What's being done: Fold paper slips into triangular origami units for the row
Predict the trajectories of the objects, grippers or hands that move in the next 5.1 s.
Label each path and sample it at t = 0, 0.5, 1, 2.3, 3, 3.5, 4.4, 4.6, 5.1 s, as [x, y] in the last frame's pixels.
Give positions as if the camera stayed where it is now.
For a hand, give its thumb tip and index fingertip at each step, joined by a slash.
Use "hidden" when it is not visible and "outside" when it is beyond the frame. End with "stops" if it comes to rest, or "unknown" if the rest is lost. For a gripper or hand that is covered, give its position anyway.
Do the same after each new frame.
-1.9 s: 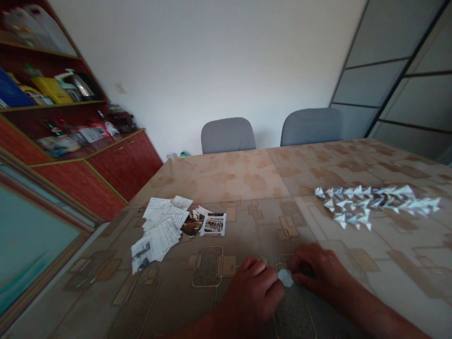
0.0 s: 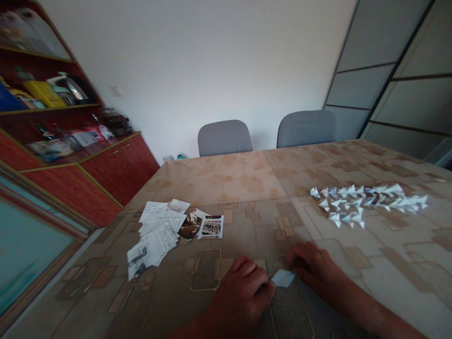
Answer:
light blue folded origami paper: [282, 279] [280, 278] [282, 275] [274, 272] [275, 273] [277, 271] [275, 271] [276, 271] [272, 273]
left hand: [275, 291]/[270, 292] [274, 289]/[271, 291] [273, 280]/[273, 283] [269, 275]/[269, 274] [273, 278]/[271, 274] [272, 278]/[268, 283] [273, 281]/[271, 281] [268, 283]/[266, 285] [269, 285]/[265, 286]
right hand: [304, 270]/[292, 270] [294, 274]/[289, 276] [287, 266]/[288, 275] [281, 264]/[281, 272] [280, 263]/[283, 273] [284, 258]/[282, 263] [287, 264]/[283, 261] [292, 262]/[286, 260] [282, 265]/[280, 260]

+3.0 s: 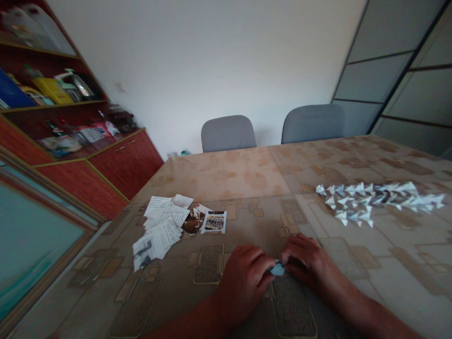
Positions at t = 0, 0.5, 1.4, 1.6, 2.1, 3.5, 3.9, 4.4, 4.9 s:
light blue folded origami paper: [278, 269] [279, 267] [278, 267] [278, 267] [274, 269] [276, 268] [278, 274] [276, 276] [276, 259]
left hand: [275, 274]/[273, 270] [274, 274]/[270, 279] [275, 277]/[273, 277] [270, 279]/[268, 280] [271, 281]/[268, 282] [255, 276]/[263, 280] [267, 277]/[268, 277] [267, 277]/[268, 275] [279, 266]/[276, 263]
right hand: [283, 260]/[286, 270] [287, 255]/[285, 259] [290, 261]/[286, 258] [295, 259]/[289, 257] [284, 262]/[283, 257] [290, 258]/[284, 261] [284, 262]/[282, 265] [283, 266]/[282, 270] [285, 257]/[287, 266]

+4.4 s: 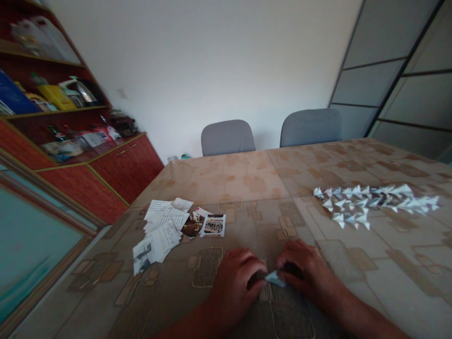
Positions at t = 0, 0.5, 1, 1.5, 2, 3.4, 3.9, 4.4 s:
light blue folded origami paper: [275, 279] [274, 261] [275, 265] [270, 258] [278, 267] [273, 263] [276, 267] [277, 267]
left hand: [265, 280]/[266, 278] [276, 269]/[274, 266] [268, 259]/[265, 266] [271, 262]/[265, 263] [276, 277]/[268, 280] [272, 259]/[264, 258] [272, 267]/[273, 265] [273, 270]/[274, 265]
right hand: [282, 269]/[281, 273] [283, 260]/[285, 268] [282, 259]/[283, 261] [274, 266]/[281, 282] [282, 255]/[289, 268] [280, 257]/[279, 262] [280, 266]/[279, 269] [281, 271]/[281, 272]

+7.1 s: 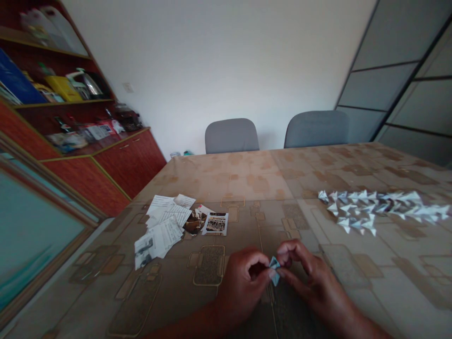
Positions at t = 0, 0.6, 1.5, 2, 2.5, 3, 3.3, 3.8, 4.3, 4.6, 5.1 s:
light blue folded origami paper: [274, 270] [274, 268] [275, 278] [275, 276] [275, 257] [271, 264] [274, 270] [279, 265] [274, 259] stops
left hand: [272, 271]/[273, 278] [274, 267]/[270, 274] [277, 266]/[275, 272] [275, 261]/[270, 267] [274, 259]/[273, 256] [267, 251]/[270, 248] [269, 258]/[265, 257] [279, 273]/[277, 272] [279, 262]/[269, 268] [281, 263]/[268, 269] [278, 261]/[265, 257]
right hand: [281, 268]/[282, 265] [277, 264]/[281, 271] [279, 272]/[285, 285] [277, 270]/[282, 282] [285, 262]/[282, 267] [289, 262]/[277, 259] [280, 274]/[273, 278] [285, 268]/[282, 273] [281, 264]/[281, 274] [282, 263]/[285, 272] [280, 259]/[286, 262]

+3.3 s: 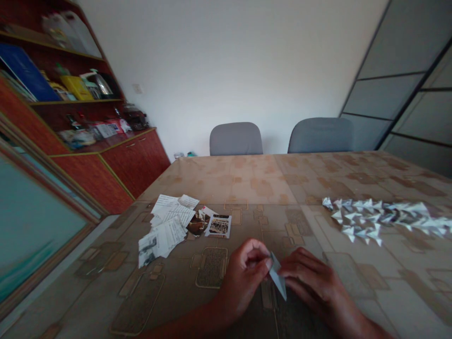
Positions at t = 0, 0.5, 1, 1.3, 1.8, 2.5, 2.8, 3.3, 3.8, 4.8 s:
light blue folded origami paper: [278, 275] [283, 270] [278, 264] [277, 264] [278, 261] [278, 261] [280, 263] [279, 262] stops
left hand: [273, 263]/[268, 261] [283, 278]/[281, 277] [284, 267]/[273, 274] [285, 269]/[272, 274] [282, 266]/[268, 261] [277, 261]/[277, 262] [278, 265]/[279, 269] [284, 269]/[276, 269] [280, 268]/[270, 257] [280, 268]/[275, 278]
right hand: [284, 280]/[277, 284] [289, 274]/[286, 279] [285, 269]/[285, 280] [286, 269]/[289, 278] [284, 264]/[290, 268] [285, 273]/[285, 279] [283, 269]/[286, 282] [283, 268]/[292, 274] [282, 267]/[287, 280] [281, 269]/[286, 281]

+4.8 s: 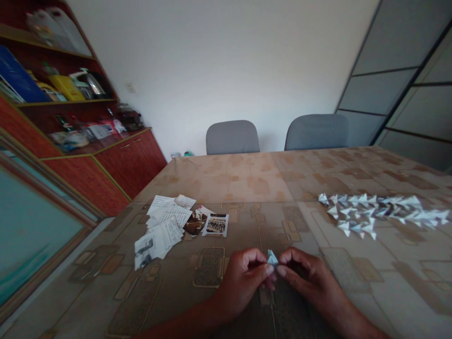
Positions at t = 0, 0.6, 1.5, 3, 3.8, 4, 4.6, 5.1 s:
light blue folded origami paper: [272, 259] [273, 260] [276, 261] [276, 274] [275, 279] stops
left hand: [276, 265]/[271, 275] [276, 266]/[274, 276] [277, 269]/[275, 270] [270, 272]/[277, 271] [274, 267]/[275, 273] stops
right hand: [278, 266]/[283, 277] [279, 264]/[284, 281] [282, 268]/[281, 271] [282, 276]/[283, 283] [282, 278]/[284, 289] stops

